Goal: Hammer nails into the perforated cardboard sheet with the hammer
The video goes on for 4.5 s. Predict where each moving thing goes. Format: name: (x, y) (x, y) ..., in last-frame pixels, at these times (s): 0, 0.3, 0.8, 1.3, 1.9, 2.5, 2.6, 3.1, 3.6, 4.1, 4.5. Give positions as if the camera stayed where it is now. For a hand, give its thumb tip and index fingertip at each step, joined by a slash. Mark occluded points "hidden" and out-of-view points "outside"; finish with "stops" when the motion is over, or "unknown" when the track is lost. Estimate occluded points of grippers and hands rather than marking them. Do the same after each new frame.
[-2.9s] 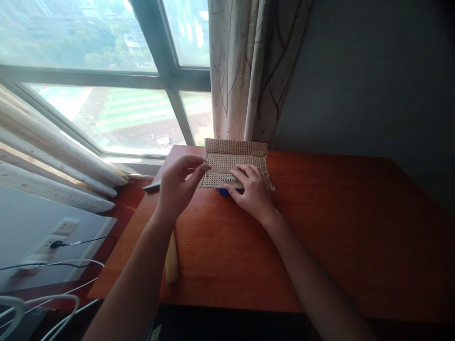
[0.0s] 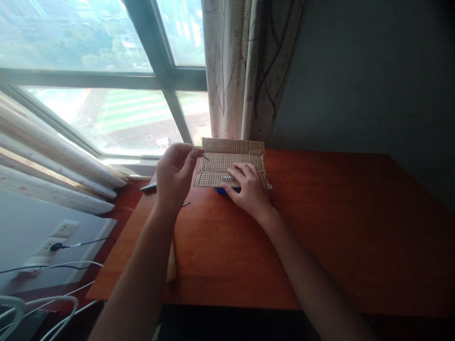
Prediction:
steel nail: (205, 157) (179, 181) (187, 202) (188, 203) (191, 208) stops
steel nail: hidden hidden hidden hidden hidden (225, 172) (217, 164) (186, 198) (187, 204) (187, 210) (187, 210)
left hand: (200, 156)/(199, 156) (183, 190)/(182, 187) (186, 203)/(183, 206) (190, 203)/(185, 207) (192, 187)/(193, 185) (223, 173)/(222, 173) (214, 162)/(214, 162) (185, 198)/(184, 197) (185, 204)/(184, 204) (192, 184)/(193, 183) (225, 179)/(227, 179)

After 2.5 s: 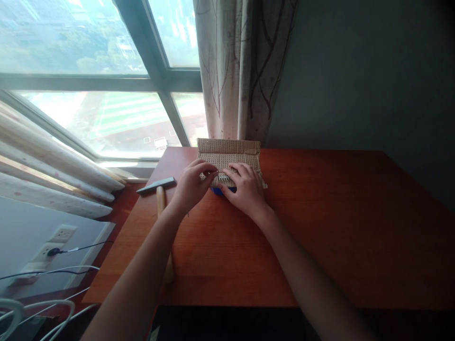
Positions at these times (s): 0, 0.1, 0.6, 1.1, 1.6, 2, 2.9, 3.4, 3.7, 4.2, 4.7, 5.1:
steel nail: (219, 172) (211, 164) (182, 198) (183, 205) (184, 210) stops
steel nail: hidden hidden hidden hidden hidden (222, 177) (182, 204) (187, 236) (188, 237) (190, 238) (192, 240) (176, 206)
left hand: (218, 172)/(218, 173) (208, 162)/(209, 163) (181, 199)/(180, 198) (182, 205)/(180, 205) (187, 185)/(188, 184) (220, 178)/(223, 179) (182, 206)/(180, 204) (189, 214)/(188, 211) (186, 238)/(188, 241) (176, 244)/(180, 245) (181, 241)/(185, 244) (176, 209)/(174, 209)

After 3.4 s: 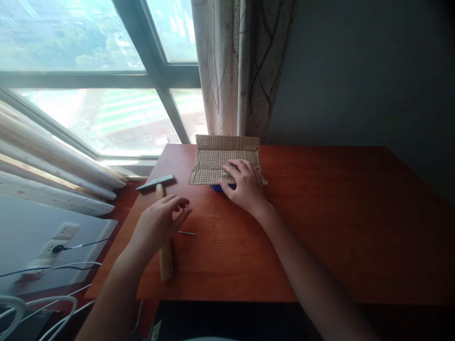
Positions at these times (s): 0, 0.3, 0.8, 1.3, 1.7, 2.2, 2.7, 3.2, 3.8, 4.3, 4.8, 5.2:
steel nail: (187, 233) (188, 234) (190, 235) (192, 237) (176, 203) (180, 204) hidden hidden (180, 208) hidden hidden hidden
steel nail: hidden hidden hidden hidden hidden hidden hidden (224, 174) (175, 192) (179, 202) (182, 206) hidden
left hand: (189, 211)/(188, 208) (186, 234)/(189, 237) (176, 241)/(180, 242) (181, 238)/(186, 241) (176, 207)/(174, 206) (181, 205)/(176, 208) (194, 186)/(195, 187) (221, 172)/(223, 173) (176, 194)/(175, 192) (181, 203)/(178, 202) (179, 198)/(177, 198) (210, 177)/(211, 175)

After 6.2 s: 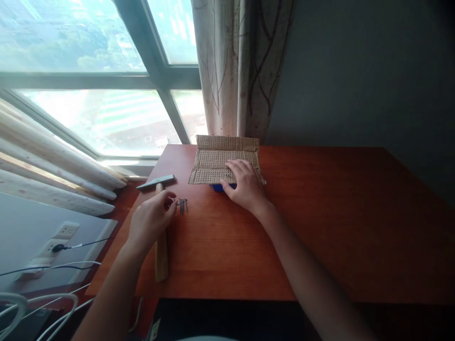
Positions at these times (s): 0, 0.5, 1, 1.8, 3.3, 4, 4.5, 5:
steel nail: (178, 202) hidden hidden (169, 216) hidden hidden hidden hidden
steel nail: hidden hidden hidden hidden (231, 174) (179, 202) (179, 210) hidden
left hand: (178, 202)/(176, 201) (176, 195)/(176, 191) (214, 179)/(215, 175) (180, 184)/(178, 185) (228, 170)/(231, 172) (178, 202)/(178, 201) (179, 199)/(177, 196) (183, 202)/(182, 200)

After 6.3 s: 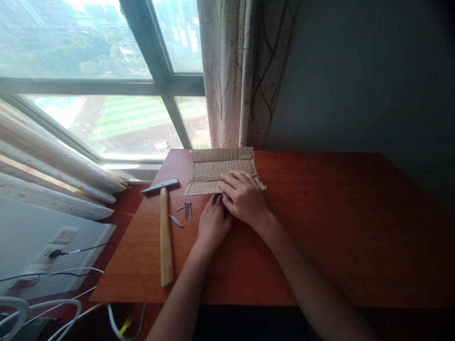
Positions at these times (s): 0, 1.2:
perforated cardboard sheet: (224, 171) (198, 166)
right hand: (225, 192)/(216, 183) (231, 205)/(223, 204)

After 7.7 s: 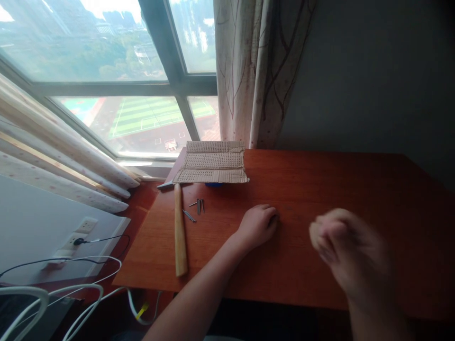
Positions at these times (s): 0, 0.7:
right hand: (311, 234)/(311, 249) (280, 219)/(281, 226)

